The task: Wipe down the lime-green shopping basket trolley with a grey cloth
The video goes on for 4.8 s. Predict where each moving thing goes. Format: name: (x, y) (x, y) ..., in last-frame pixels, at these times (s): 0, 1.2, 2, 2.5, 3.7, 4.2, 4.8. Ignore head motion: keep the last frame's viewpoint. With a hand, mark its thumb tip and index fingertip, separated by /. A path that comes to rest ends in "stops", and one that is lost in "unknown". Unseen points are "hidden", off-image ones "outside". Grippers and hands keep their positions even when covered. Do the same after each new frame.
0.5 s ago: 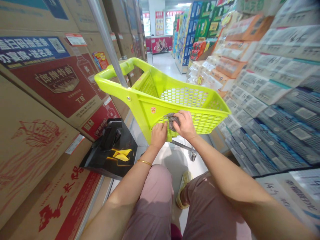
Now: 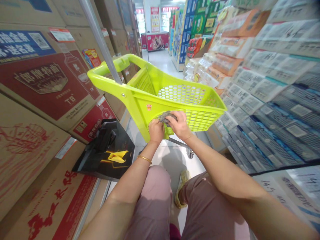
grey cloth: (166, 118) (165, 134) (162, 134) (160, 124) (158, 121) (159, 135) (156, 120)
lime-green shopping basket trolley: (162, 101) (160, 102) (158, 102) (153, 103) stops
left hand: (162, 123)/(163, 127) (160, 124)/(161, 122) (157, 124)/(159, 122) (153, 125)/(155, 124) (153, 127)/(154, 126) (153, 132)/(153, 125) (155, 131)/(155, 129)
right hand: (168, 122)/(165, 118) (167, 136)/(165, 136) (164, 136)/(162, 136) (162, 125)/(158, 122) (162, 124)/(157, 121) (161, 138)/(159, 137) (160, 123)/(155, 120)

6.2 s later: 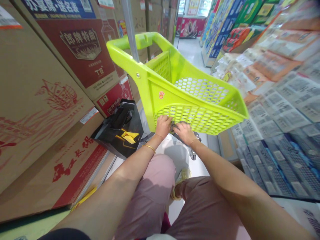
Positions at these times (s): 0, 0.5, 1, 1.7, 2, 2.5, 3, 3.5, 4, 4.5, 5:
grey cloth: (174, 128) (180, 111) (172, 124) (177, 110) (172, 119) (173, 123) (176, 109) (176, 121) (179, 108) (175, 114) (176, 119)
left hand: (170, 121)/(172, 120) (169, 121)/(172, 121) (169, 122)/(171, 121) (168, 121)/(170, 121) (168, 122)/(169, 124) (169, 122)/(171, 118) (174, 115)/(172, 117) (176, 114)/(174, 115) (175, 114)/(173, 116) (172, 118)/(172, 120) (174, 116)/(174, 117)
right hand: (176, 131)/(173, 129) (182, 114)/(178, 110) (174, 130)/(172, 129) (179, 114)/(175, 111) (176, 123)/(172, 120) (175, 125)/(171, 122) (182, 114)/(177, 110) (176, 126)/(173, 124) (185, 110)/(179, 106) (180, 121)/(175, 117) (177, 124)/(174, 122)

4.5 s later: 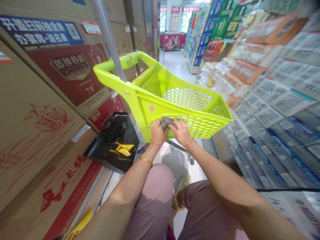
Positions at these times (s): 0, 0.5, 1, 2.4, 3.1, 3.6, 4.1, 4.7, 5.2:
grey cloth: (167, 123) (168, 126) (172, 115) (170, 115) (176, 106) (170, 120) (167, 102) (191, 106) (176, 102)
left hand: (165, 127)/(165, 128) (166, 125)/(166, 125) (168, 125)/(166, 125) (168, 121)/(167, 122) (170, 120)/(168, 122) (166, 124)/(167, 126) (162, 103)/(163, 95) (173, 98)/(170, 102) (171, 100)/(168, 105)
right hand: (172, 129)/(167, 125) (170, 132)/(167, 130) (176, 118)/(170, 114) (176, 121)/(171, 117) (181, 109)/(175, 103) (175, 125)/(169, 122) (165, 107)/(166, 101) (190, 108)/(190, 106) (175, 107)/(174, 104)

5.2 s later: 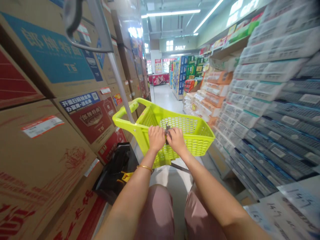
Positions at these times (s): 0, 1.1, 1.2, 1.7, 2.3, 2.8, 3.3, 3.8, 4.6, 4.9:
grey cloth: (167, 131) (176, 135) (176, 133) (163, 131) (161, 131) (173, 135) (163, 132) (165, 131) (176, 134) (170, 132)
lime-green shopping basket trolley: (163, 131) (162, 133) (162, 131) (160, 132) (158, 131) (159, 130) (158, 130) (157, 129) stops
right hand: (167, 135)/(167, 133) (176, 135)/(174, 134) (177, 135)/(175, 134) (163, 135)/(163, 134) (163, 135)/(162, 134) (172, 134)/(173, 135) (163, 136)/(163, 135) (166, 135)/(165, 134) (175, 134)/(175, 133) (170, 134)/(169, 133)

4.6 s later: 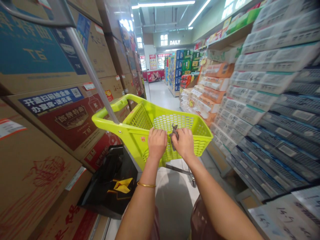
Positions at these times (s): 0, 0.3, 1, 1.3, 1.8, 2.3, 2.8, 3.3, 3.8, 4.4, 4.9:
grey cloth: (174, 134) (168, 132) (172, 132) (167, 131) (182, 134) (169, 133) (183, 134) (169, 134) (181, 134) (181, 135) (169, 132)
right hand: (173, 134)/(174, 134) (167, 135)/(167, 133) (172, 134)/(172, 133) (167, 135)/(166, 132) (181, 133)/(182, 131) (168, 136)/(169, 133) (184, 132)/(184, 131) (169, 135)/(170, 133) (181, 133)/(182, 131) (180, 135)/(181, 133) (170, 137)/(170, 133)

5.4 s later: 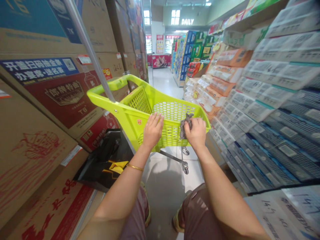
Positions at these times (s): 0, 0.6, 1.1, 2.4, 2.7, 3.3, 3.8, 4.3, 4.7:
grey cloth: (186, 125) (165, 120) (172, 121) (168, 130) (168, 134) (169, 131) (170, 138) (170, 132) (170, 141)
left hand: (162, 125)/(165, 118) (163, 132)/(163, 132) (165, 129)/(164, 132) (165, 134)/(164, 135) (165, 134)/(165, 134) (166, 133)/(165, 135) (166, 132)/(166, 133) (166, 134)/(167, 133) (165, 135)/(166, 130)
right hand: (185, 123)/(187, 122) (166, 128)/(164, 123) (173, 126)/(172, 122) (171, 134)/(168, 130) (171, 139)/(168, 135) (172, 132)/(169, 128) (172, 142)/(168, 139) (173, 134)/(169, 131) (172, 144)/(169, 142)

